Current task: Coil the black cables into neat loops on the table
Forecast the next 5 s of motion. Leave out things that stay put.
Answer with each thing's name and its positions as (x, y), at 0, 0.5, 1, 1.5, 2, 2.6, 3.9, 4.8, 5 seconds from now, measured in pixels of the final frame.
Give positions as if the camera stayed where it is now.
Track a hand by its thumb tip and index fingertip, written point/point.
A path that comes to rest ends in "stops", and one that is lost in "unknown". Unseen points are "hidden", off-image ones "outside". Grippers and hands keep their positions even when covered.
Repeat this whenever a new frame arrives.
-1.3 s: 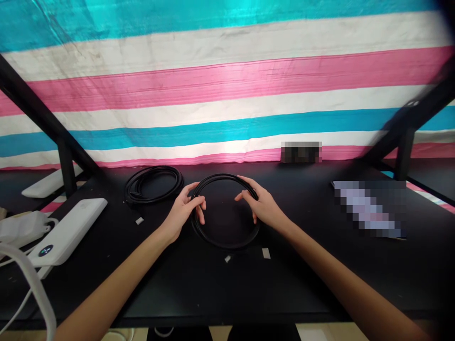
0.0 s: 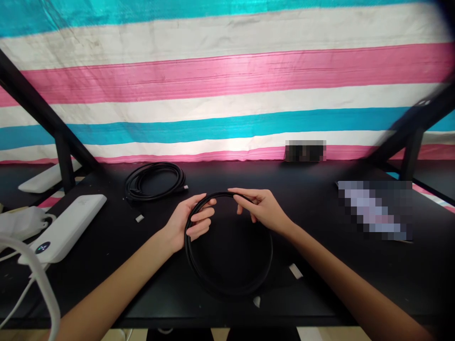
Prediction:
black coiled HDMI cable: (229, 243) (231, 247) (233, 246) (234, 246) (234, 245) (242, 193) (240, 193) (234, 202) (234, 204)
left hand: (207, 196)/(213, 205) (207, 192)/(205, 211) (208, 194)/(205, 210) (213, 201)/(199, 217) (213, 199)/(201, 215) (222, 204)/(222, 214) (226, 210)/(233, 215) (218, 202)/(215, 202) (215, 205)/(212, 196)
right hand: (236, 198)/(227, 190) (241, 192)/(228, 192) (239, 190)/(226, 190) (238, 193)/(227, 191) (235, 198)/(227, 192) (270, 170)/(275, 182) (270, 169)/(280, 185) (254, 179)/(255, 169) (254, 177)/(255, 167)

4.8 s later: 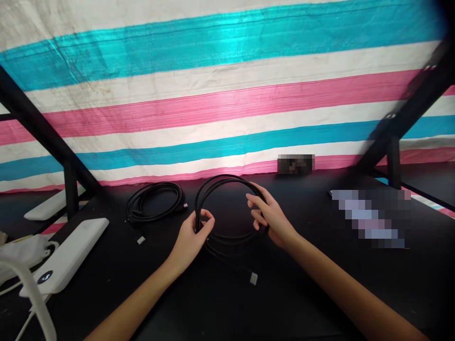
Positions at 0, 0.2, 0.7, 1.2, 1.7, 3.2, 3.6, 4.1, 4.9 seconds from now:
black coiled HDMI cable: (231, 218) (232, 220) (230, 232) (229, 241) (232, 251) (236, 259) (225, 240) (215, 229) (227, 208)
left hand: (216, 219)/(213, 219) (213, 222)/(210, 214) (206, 216)/(201, 195) (204, 216)/(207, 209) (211, 219)/(213, 210) (212, 222)/(217, 223) (201, 208)/(200, 214) (193, 204)/(188, 215) (197, 203)/(203, 216)
right hand: (247, 195)/(248, 185) (248, 193)/(248, 183) (245, 196)/(238, 192) (240, 206)/(233, 195) (236, 211)/(230, 205) (239, 214)/(230, 210) (234, 215)/(229, 206) (225, 231)/(220, 242) (234, 210)/(222, 222)

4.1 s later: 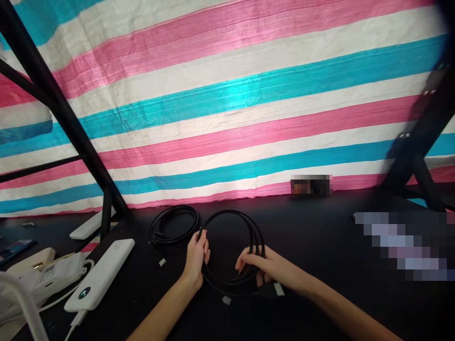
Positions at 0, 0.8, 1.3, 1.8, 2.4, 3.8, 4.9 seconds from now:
black coiled HDMI cable: (232, 253) (242, 232) (248, 215) (245, 220) (244, 219) (246, 218) (238, 223)
left hand: (210, 227)/(205, 238) (214, 226)/(219, 240) (223, 231)/(227, 265) (227, 235)/(236, 271) (224, 232)/(229, 261) (234, 244)/(244, 269) (229, 239)/(238, 269)
right hand: (242, 256)/(237, 268) (249, 234)/(239, 247) (246, 236)/(237, 239) (243, 246)/(234, 246) (243, 242)/(236, 247) (243, 244)/(236, 248) (243, 246)/(238, 250)

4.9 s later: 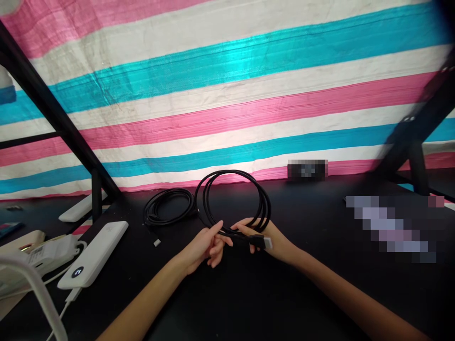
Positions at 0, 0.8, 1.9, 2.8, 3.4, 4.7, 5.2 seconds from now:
black coiled HDMI cable: (234, 206) (235, 212) (235, 223) (241, 225) (240, 227) (233, 245) (232, 245)
left hand: (224, 220)/(233, 248) (230, 230)/(243, 251) (211, 210)/(211, 206) (216, 219)/(214, 232) (216, 215)/(218, 215) (216, 216)/(215, 206) (214, 214)/(215, 204)
right hand: (239, 227)/(233, 230) (240, 254)/(229, 236) (244, 236)/(236, 240) (256, 208)/(271, 225) (252, 208)/(264, 224) (248, 225)/(261, 234) (247, 225)/(255, 241)

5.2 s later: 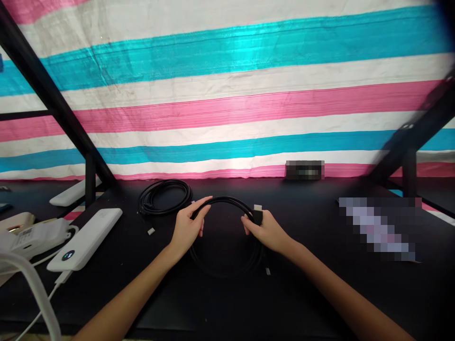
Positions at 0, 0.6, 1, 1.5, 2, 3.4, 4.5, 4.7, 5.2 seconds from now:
black coiled HDMI cable: (226, 237) (226, 238) (226, 237) (228, 236) (239, 211) (223, 213) (224, 205) (228, 205) (229, 211)
left hand: (210, 206)/(212, 196) (211, 207)/(211, 202) (211, 207)/(211, 206) (209, 204)/(200, 221) (225, 216)/(223, 226) (231, 239)/(241, 226) (219, 216)/(217, 211) (216, 212)/(208, 204) (211, 218)/(209, 204)
right hand: (242, 218)/(249, 234) (242, 218)/(246, 234) (242, 218)/(247, 234) (239, 212)/(242, 225) (258, 200)/(277, 215) (239, 208)/(242, 227) (239, 206)/(240, 220) (244, 202)/(246, 217) (242, 205)/(244, 210)

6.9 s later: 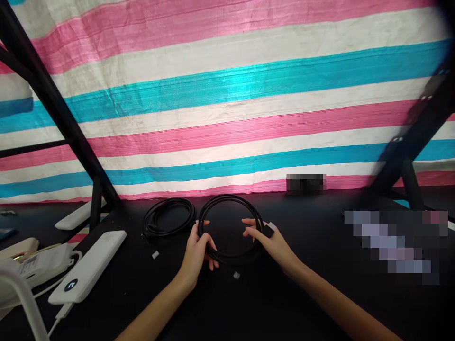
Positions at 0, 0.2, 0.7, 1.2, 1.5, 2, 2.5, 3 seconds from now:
black coiled HDMI cable: (231, 229) (229, 235) (239, 252) (238, 261) (242, 264) (242, 245) (244, 238) (221, 220)
left hand: (211, 234)/(209, 222) (207, 236)/(210, 228) (217, 238)/(220, 232) (217, 234)/(218, 232) (220, 236)/(217, 227) (228, 242)/(231, 243) (244, 263)/(250, 258) (236, 248)/(240, 238)
right hand: (247, 226)/(242, 222) (259, 216)/(246, 222) (251, 226)/(252, 211) (252, 231)/(247, 227) (249, 228)/(244, 228) (259, 218)/(253, 213) (265, 215)/(263, 208) (247, 228)/(243, 215)

